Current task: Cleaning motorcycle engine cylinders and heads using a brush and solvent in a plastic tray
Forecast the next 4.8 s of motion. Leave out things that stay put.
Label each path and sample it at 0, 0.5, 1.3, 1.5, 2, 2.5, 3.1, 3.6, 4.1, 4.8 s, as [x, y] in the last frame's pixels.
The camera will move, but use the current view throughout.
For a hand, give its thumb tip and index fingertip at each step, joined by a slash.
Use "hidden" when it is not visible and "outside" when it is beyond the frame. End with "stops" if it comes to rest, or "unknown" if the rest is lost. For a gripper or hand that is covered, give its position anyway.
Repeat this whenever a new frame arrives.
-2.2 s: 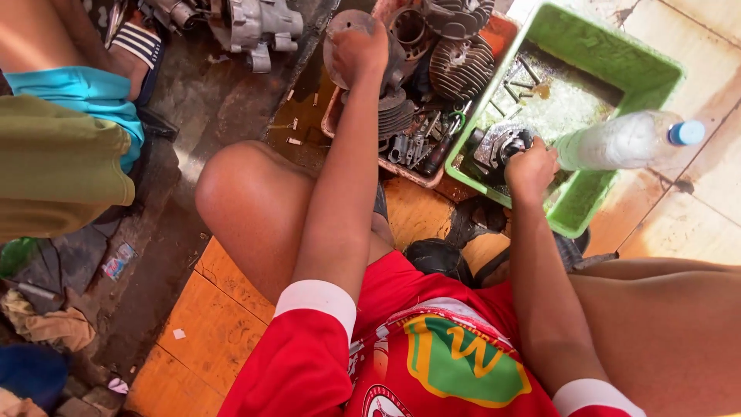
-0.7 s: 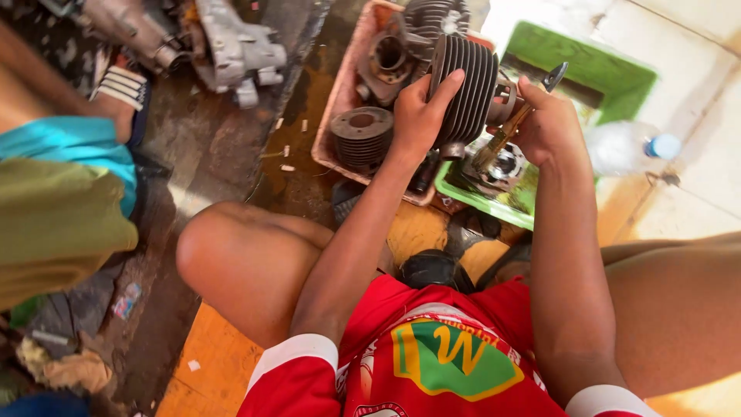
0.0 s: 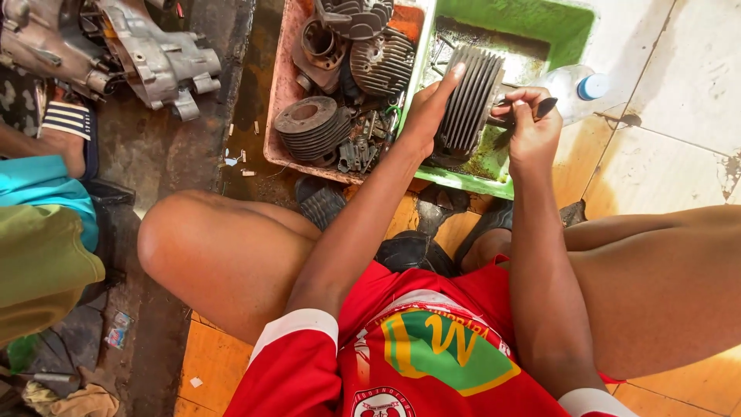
finned engine cylinder with sleeve: [471, 102] [468, 101] [467, 116] [458, 119] [458, 115] [460, 119] [466, 119] [457, 116] [453, 103] [454, 113]
paintbrush with black-tipped handle: [523, 123] [525, 114] [509, 124] [503, 122] [499, 143] [498, 127] [495, 98] stops
clear plastic bottle with blue cap: [570, 95] [570, 95] [570, 95] [570, 95] [570, 95] [570, 95] [570, 95] [570, 95] [570, 95] [610, 60]
left hand: [455, 70]/[462, 96] [439, 86]/[441, 78] [452, 115]/[457, 118] [453, 101]/[442, 103] [450, 95]/[440, 108] [448, 97]/[438, 103] [458, 111]/[452, 120] [448, 110]/[434, 112] [461, 83]/[443, 86] [438, 100]/[442, 105]
right hand: [517, 101]/[512, 95] [508, 118]/[523, 92] [510, 122]/[507, 104] [503, 116]/[500, 97] [510, 132]/[512, 138] [507, 139]/[540, 134] [391, 281]/[378, 255] [418, 265]/[403, 248] [684, 106]/[686, 60] [606, 72]/[629, 50]

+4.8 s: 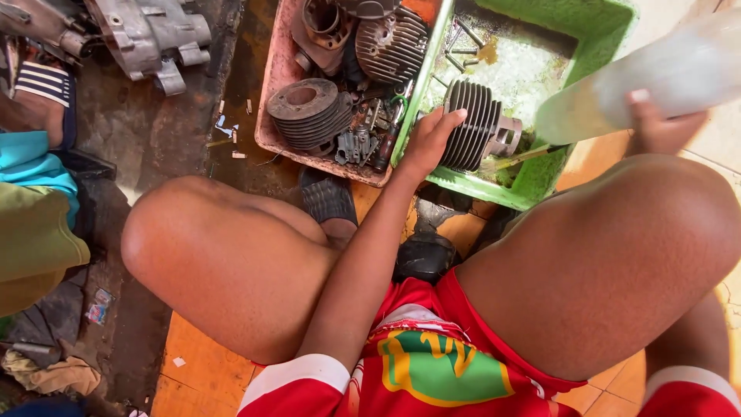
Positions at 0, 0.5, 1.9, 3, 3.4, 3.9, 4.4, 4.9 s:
clear plastic bottle with blue cap: [648, 83] [700, 285] [490, 271] [481, 276] [468, 268] [481, 272] [474, 281] [495, 290]
left hand: [463, 113]/[464, 115] [463, 108]/[465, 120] [457, 100]/[458, 122] [436, 105]/[446, 106] [444, 101]/[448, 103] [468, 107]/[471, 111] [466, 99]/[444, 123] [464, 97]/[447, 120]
right hand: [641, 95]/[669, 73] [720, 241]/[708, 203] [498, 254]/[500, 220] [488, 250]/[476, 221] [478, 241]/[475, 215] [497, 248]/[493, 222] [483, 257]/[476, 229] [499, 251]/[485, 247]

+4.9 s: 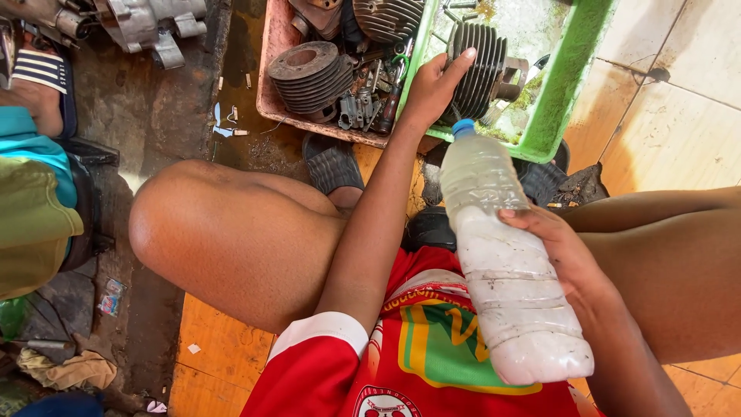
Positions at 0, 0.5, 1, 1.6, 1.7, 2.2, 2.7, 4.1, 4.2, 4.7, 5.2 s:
paintbrush with black-tipped handle: [531, 72] [531, 72] [531, 72] [531, 72] [531, 72] [531, 72] [531, 72] [521, 58] [530, 61] [567, 72] [560, 83]
clear plastic bottle with blue cap: [509, 257] [541, 234] [531, 240] [511, 210] [522, 180] [434, 177] [413, 177] [411, 185] stops
left hand: [467, 56]/[450, 84] [461, 52]/[452, 81] [462, 54]/[448, 81] [480, 61]/[474, 67] [477, 50]/[463, 68] [483, 53]/[446, 78] [486, 44]/[468, 66] [489, 43]/[442, 72] [493, 53]/[465, 82] [457, 38]/[451, 69] [461, 41]/[452, 76]
right hand: [511, 217]/[497, 215] [559, 201]/[540, 196] [542, 205]/[514, 200] [527, 202]/[532, 158] [539, 186]/[543, 142] [435, 203]/[444, 160] [423, 193]/[419, 153] [497, 98]/[516, 93] [515, 96]/[526, 91] [548, 65]/[550, 57] [536, 77]/[543, 73]

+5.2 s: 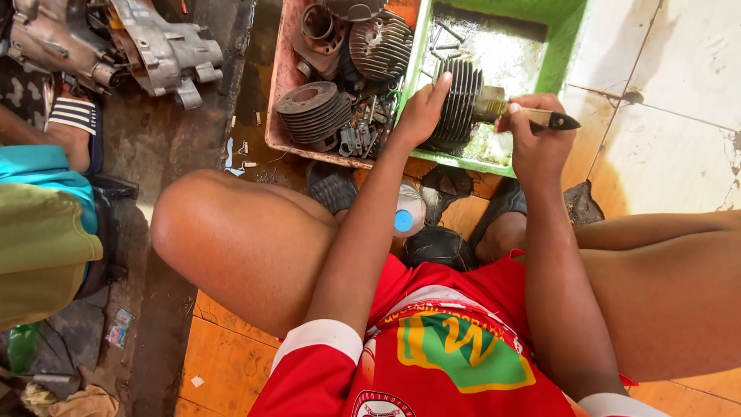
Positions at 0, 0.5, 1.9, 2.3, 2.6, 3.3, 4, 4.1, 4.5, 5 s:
paintbrush with black-tipped handle: [527, 114] [520, 113] [520, 116] [536, 92] [535, 92] [532, 90] [533, 93] [536, 91] [532, 90] [532, 102]
right hand: [511, 109]/[517, 106] [510, 108]/[514, 106] [515, 108]/[518, 114] [527, 81]/[530, 85] [533, 82]/[532, 83] [527, 78]/[527, 84] [520, 83]/[520, 84] [528, 81]/[522, 82] [525, 81]/[523, 83] [527, 96]/[521, 93]

